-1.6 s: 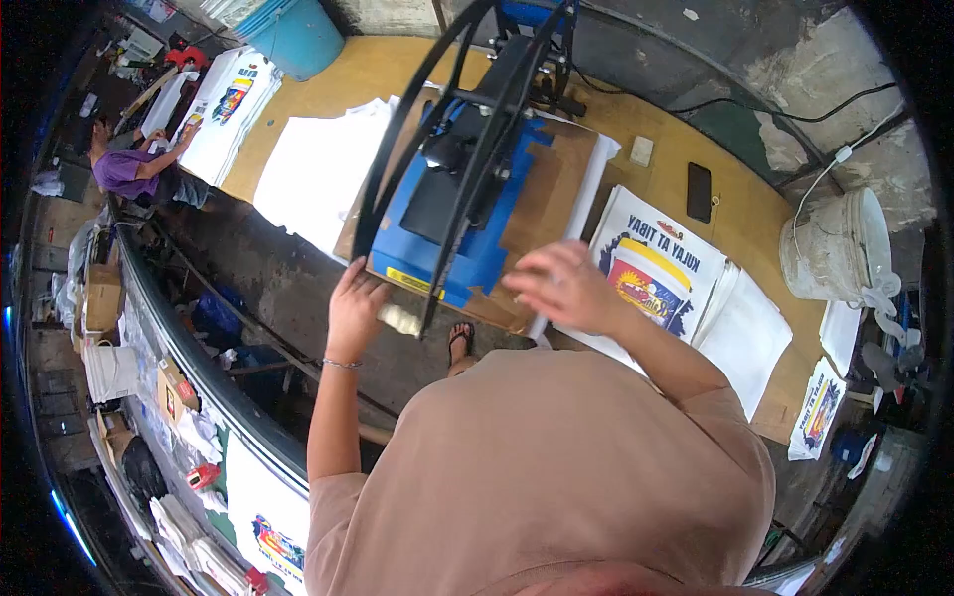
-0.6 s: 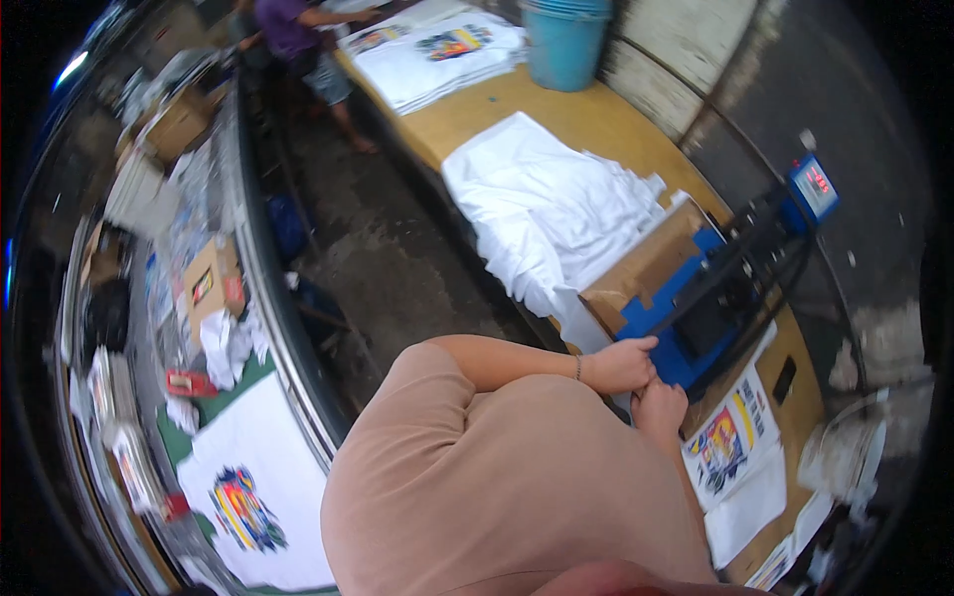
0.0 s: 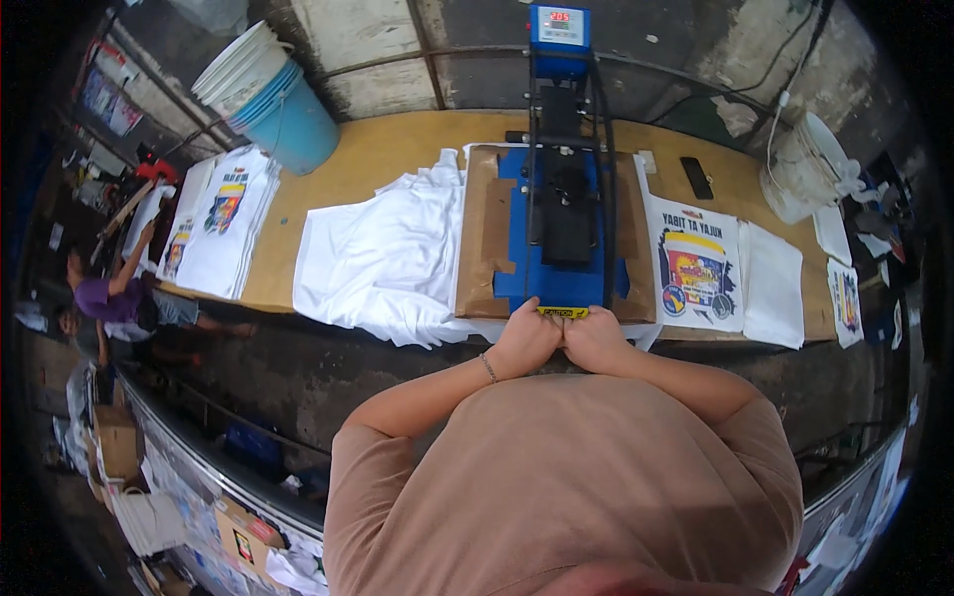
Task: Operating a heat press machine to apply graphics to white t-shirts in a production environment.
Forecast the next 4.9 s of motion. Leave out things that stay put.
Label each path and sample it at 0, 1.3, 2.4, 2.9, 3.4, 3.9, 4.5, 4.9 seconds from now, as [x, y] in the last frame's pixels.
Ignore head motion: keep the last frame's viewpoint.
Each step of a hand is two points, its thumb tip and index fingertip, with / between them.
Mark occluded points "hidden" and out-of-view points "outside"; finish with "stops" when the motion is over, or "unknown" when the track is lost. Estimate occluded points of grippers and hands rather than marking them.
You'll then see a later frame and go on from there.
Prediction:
blue heat press with black lever: [563, 209] [574, 193] [597, 162] stops
white-backed transfer sheet: hidden hidden [602, 236] [602, 236] [602, 236] [608, 243] [587, 251] [588, 253]
left hand: [550, 338]/[548, 331] [545, 328]/[547, 311] [748, 315]/[738, 310] [701, 306]/[690, 307] [697, 250]/[689, 253] [630, 184]/[623, 179] [605, 185]/[598, 191] [603, 184]/[595, 192]
right hand: [569, 341]/[572, 337] [588, 343]/[598, 322] [747, 259]/[743, 257] [725, 294]/[723, 288] [733, 251]/[729, 249] [730, 246]/[725, 246] [726, 239]/[722, 236] [725, 241]/[719, 237]

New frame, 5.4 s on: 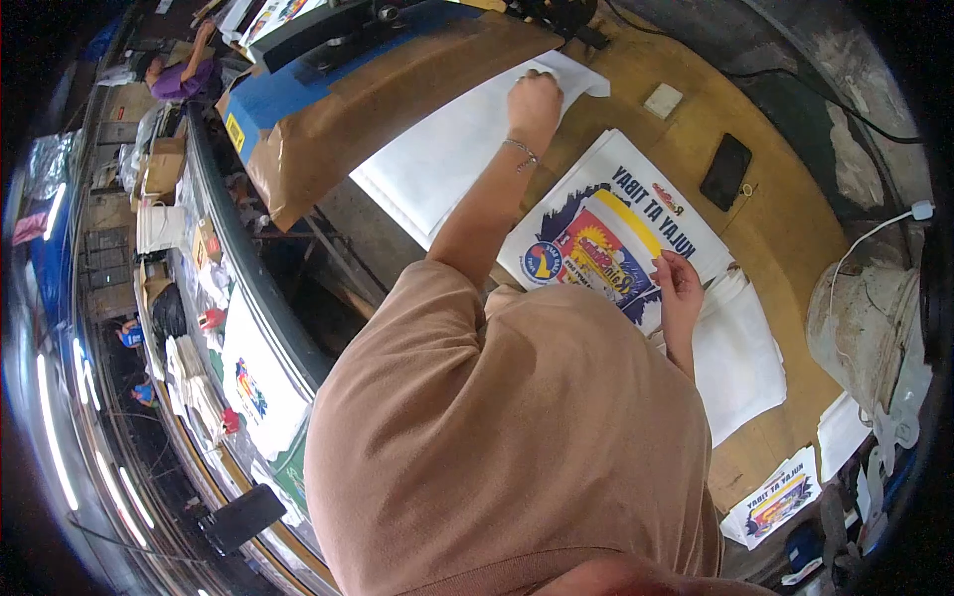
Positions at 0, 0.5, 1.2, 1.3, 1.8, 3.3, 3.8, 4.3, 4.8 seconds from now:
white-backed transfer sheet: [447, 149] [456, 260] [705, 409] [706, 403] [496, 553] stops
white shirt panel with printed graphic: [574, 82] [574, 82] [574, 82] [574, 82] [448, 151] [216, 387] [205, 402] [188, 415] [243, 386]
left hand: [551, 91]/[545, 94] [684, 248]/[674, 239] [575, 305]/[577, 284] [572, 300]/[574, 279] [410, 203]/[418, 205] [217, 488]/[216, 479] [230, 493]/[233, 491] [236, 494]/[239, 492] [293, 439]/[302, 441]
right hand: [660, 262]/[662, 254] [589, 251]/[599, 228] [744, 409]/[768, 412] [739, 403]/[765, 418] [682, 357]/[718, 354] [152, 241]/[154, 241] [162, 362]/[165, 362] [166, 356]/[170, 357] [225, 319]/[228, 316]

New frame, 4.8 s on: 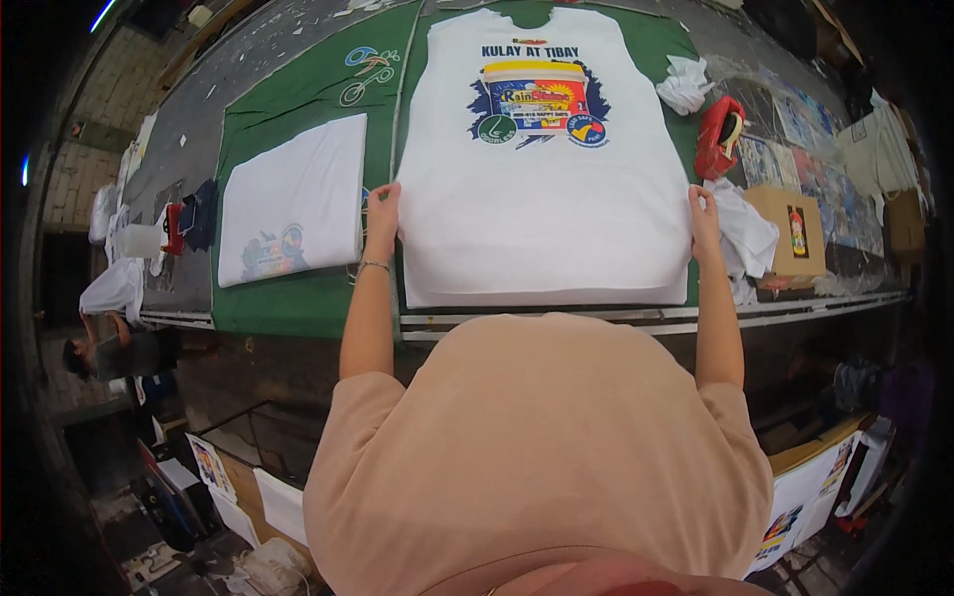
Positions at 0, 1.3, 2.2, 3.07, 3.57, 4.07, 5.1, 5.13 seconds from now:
white shirt panel with printed graphic: [544, 156] [601, 196] [601, 196] [601, 196] hidden hidden hidden hidden
plain white shirt panel: hidden [646, 550] [641, 556] outside [525, 595] outside [480, 562] [480, 563]
left hand: [397, 185]/[394, 187] [544, 295]/[553, 279] [705, 522]/[708, 520] [687, 583]/[690, 581] [618, 588]/[622, 593] [588, 586]/[596, 592] [587, 541]/[589, 533] [589, 542]/[591, 532]
right hand: [692, 187]/[693, 186] [692, 420]/[701, 419] [543, 574]/[537, 580] [562, 576]/[556, 581] [389, 538]/[396, 540] [353, 563]/[360, 565] [386, 532]/[384, 525] [386, 532]/[384, 524]

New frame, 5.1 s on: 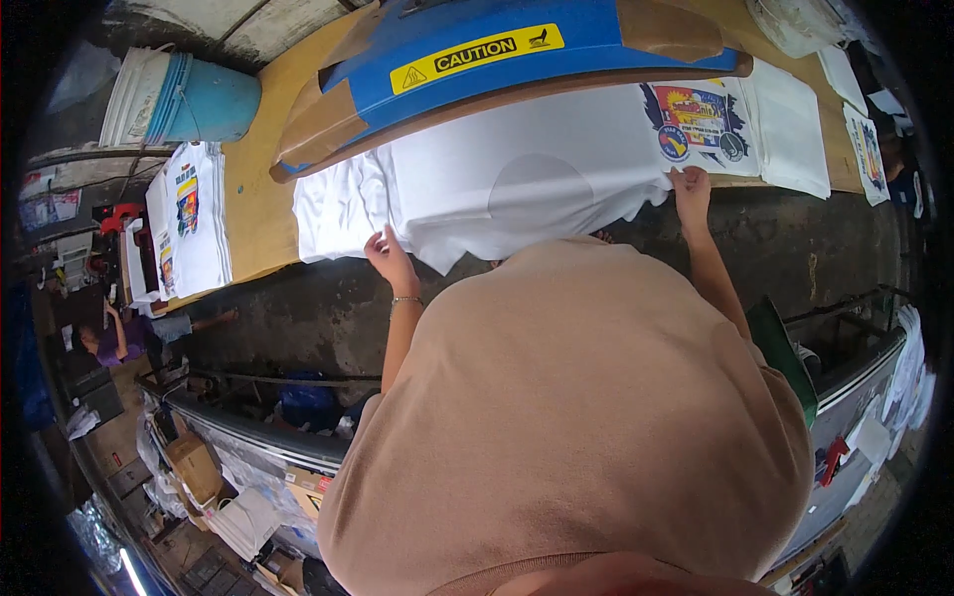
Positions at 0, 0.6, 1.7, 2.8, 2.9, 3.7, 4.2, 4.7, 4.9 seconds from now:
plain white shirt panel: [529, 168] [531, 153] [520, 158] [541, 192] stops
transfer sheet with mirrored graphic: [698, 116] [698, 116] [698, 116] [698, 103] [699, 104] [747, 153] [525, 134] [521, 139] [526, 132]
left hand: [387, 227]/[392, 231] [398, 221]/[410, 216] [368, 94]/[390, 91] [474, 245]/[482, 255] [512, 242]/[515, 254] [674, 152]/[638, 119] [462, 158]/[426, 133] [456, 144]/[436, 121] [454, 136]/[437, 114]
right hand: [675, 167]/[677, 171] [675, 173]/[662, 178] [631, 22]/[623, 25] [638, 136]/[655, 132] [641, 136]/[654, 131] [792, 239]/[795, 221] [617, 106]/[615, 91] [596, 69]/[587, 48] [592, 66]/[589, 45]

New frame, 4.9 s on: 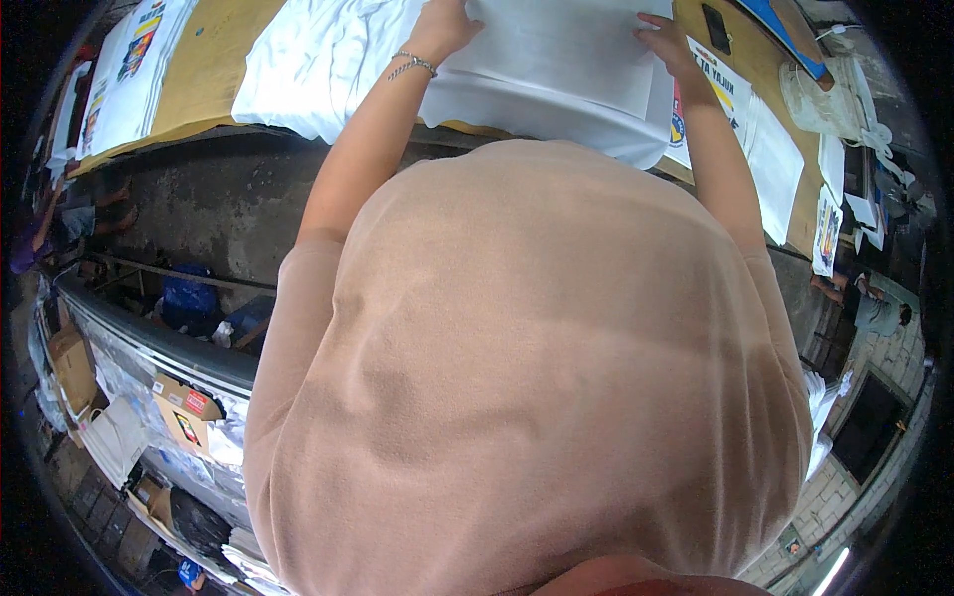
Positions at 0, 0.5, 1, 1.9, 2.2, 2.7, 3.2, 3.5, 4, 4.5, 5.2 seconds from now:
blue heat press with black lever: [783, 33] [783, 33] [783, 33] [783, 33] [783, 33] [783, 33] outside outside outside outside outside
plain white shirt panel: [537, 109] [537, 109] [522, 96] [543, 98] stops
plain white shirt panel: [313, 67] [313, 67] [313, 67] [313, 67] [313, 67] [313, 67] [313, 67] [313, 67] [313, 67] [313, 67] [323, 29]
left hand: [473, 24]/outside [482, 20]/outside [396, 17]/[407, 29] [414, 44]/[412, 18] [442, 62]/[444, 35] unknown
right hand: [634, 31]/[638, 14] [642, 29]/[646, 13] [674, 73]/[663, 66] [670, 102]/[676, 83] [641, 111]/[645, 91] unknown

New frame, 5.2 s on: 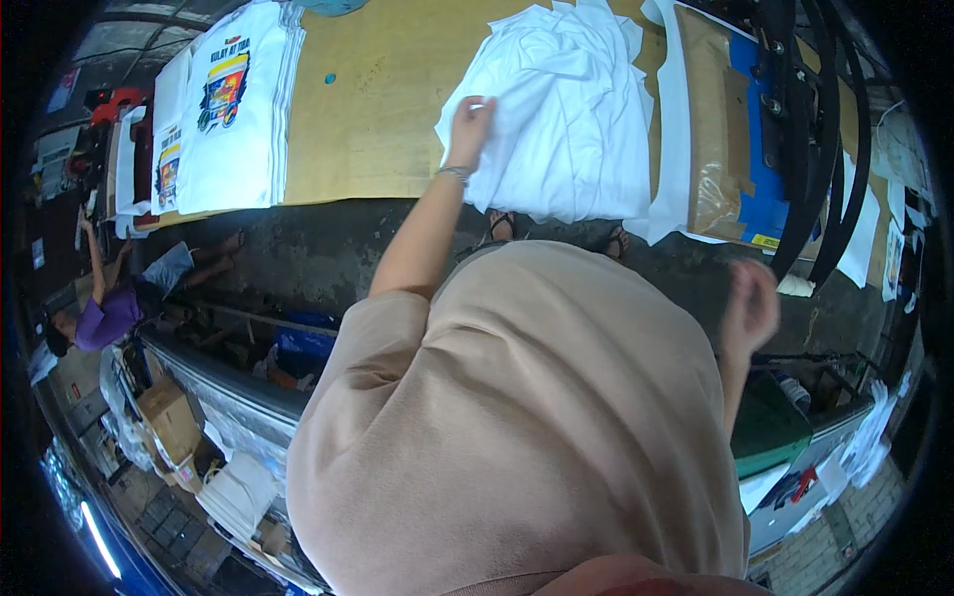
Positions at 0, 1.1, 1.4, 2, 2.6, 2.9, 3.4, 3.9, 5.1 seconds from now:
plain white shirt panel: [555, 119] [515, 122] [521, 121] [551, 138] [492, 118] [456, 64] outside [357, 20] [518, 141]
left hand: [492, 103]/[488, 106] [491, 135]/[495, 135] [531, 156]/[547, 148] [476, 144]/[466, 148] [294, 66]/[280, 41] [240, 86]/[214, 50] [132, 50]/[130, 35] [110, 93]/[106, 69] [166, 139]/[167, 120]
right hand: [736, 271]/[740, 262] [506, 105]/[513, 104] [543, 146]/[551, 147] [699, 175]/[681, 168] [813, 140]/[803, 126] [787, 142]/[786, 123] unknown

